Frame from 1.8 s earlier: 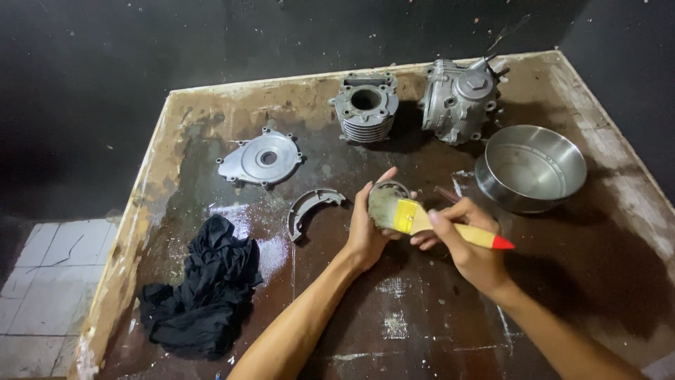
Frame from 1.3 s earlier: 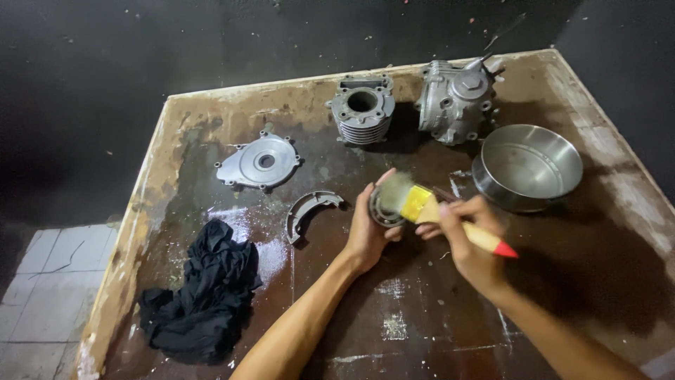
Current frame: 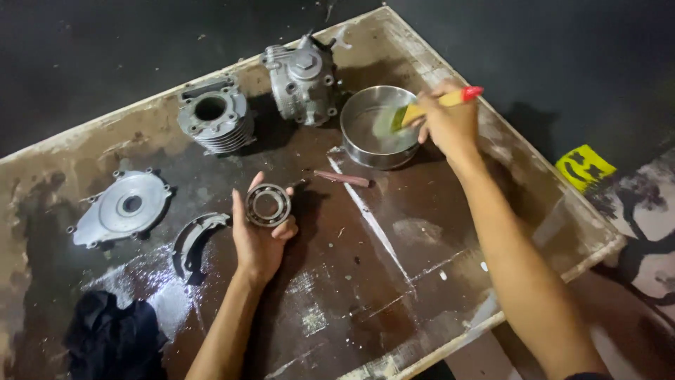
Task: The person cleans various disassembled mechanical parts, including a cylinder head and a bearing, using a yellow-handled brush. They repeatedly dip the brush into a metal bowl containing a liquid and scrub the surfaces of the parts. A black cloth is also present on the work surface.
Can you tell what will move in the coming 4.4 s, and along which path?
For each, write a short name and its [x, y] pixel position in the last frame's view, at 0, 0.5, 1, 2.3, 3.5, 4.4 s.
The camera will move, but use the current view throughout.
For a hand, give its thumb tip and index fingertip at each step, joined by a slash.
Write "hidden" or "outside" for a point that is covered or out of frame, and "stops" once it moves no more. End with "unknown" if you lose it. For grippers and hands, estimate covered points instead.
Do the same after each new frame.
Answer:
yellow brush with red tip: [424, 109] [306, 198] [317, 192] [306, 217] [316, 209] [312, 223]
left hand: [234, 191]/[263, 172] [240, 191]/[284, 189] [253, 207]/[279, 220] [234, 193]/[260, 167] [241, 197]/[265, 173] [238, 195]/[267, 172]
right hand: [419, 97]/[425, 105] [305, 190]/[312, 198] [314, 190]/[321, 197] [309, 209]/[315, 212] [316, 201]/[321, 204] [313, 211]/[321, 212]

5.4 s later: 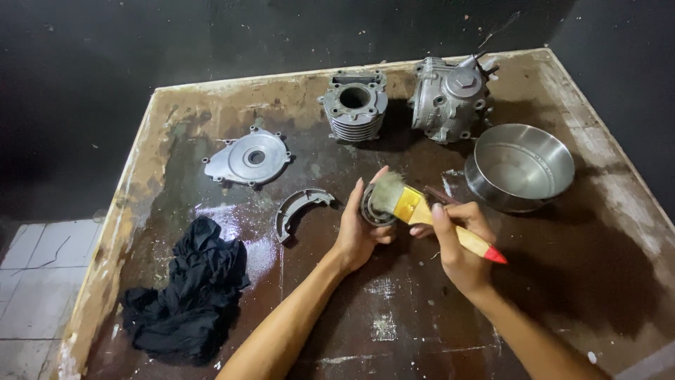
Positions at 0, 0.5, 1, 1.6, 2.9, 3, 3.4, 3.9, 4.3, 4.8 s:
yellow brush with red tip: [435, 220] [423, 229] [416, 235] [421, 230] [434, 220] [421, 232] [423, 230] [426, 222] [427, 228] [563, 174]
left hand: [362, 182]/[388, 167] [355, 178]/[383, 167] [352, 180]/[378, 168] [354, 182]/[379, 168] [347, 181]/[380, 166] [343, 181]/[374, 167] [343, 180]/[376, 166] [340, 184]/[377, 168] [355, 184]/[373, 168] [357, 185]/[372, 168]
right hand: [437, 213]/[440, 219] [426, 221]/[431, 228] [419, 227]/[423, 235] [425, 222]/[429, 229] [435, 218]/[438, 222] [427, 226]/[430, 230] [425, 226]/[430, 232] [427, 223]/[434, 225] [430, 221]/[434, 226] [564, 159]/[564, 167]

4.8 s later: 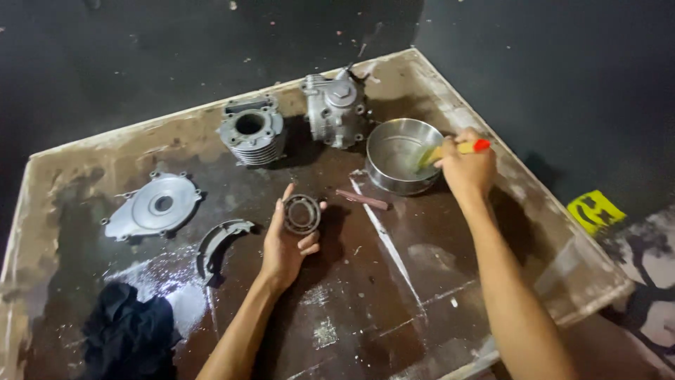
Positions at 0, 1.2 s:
yellow brush with red tip: [451, 151] [359, 209]
left hand: [277, 203]/[290, 182] [261, 204]/[296, 185]
right hand: [448, 138]/[450, 145] [360, 201]/[365, 211]

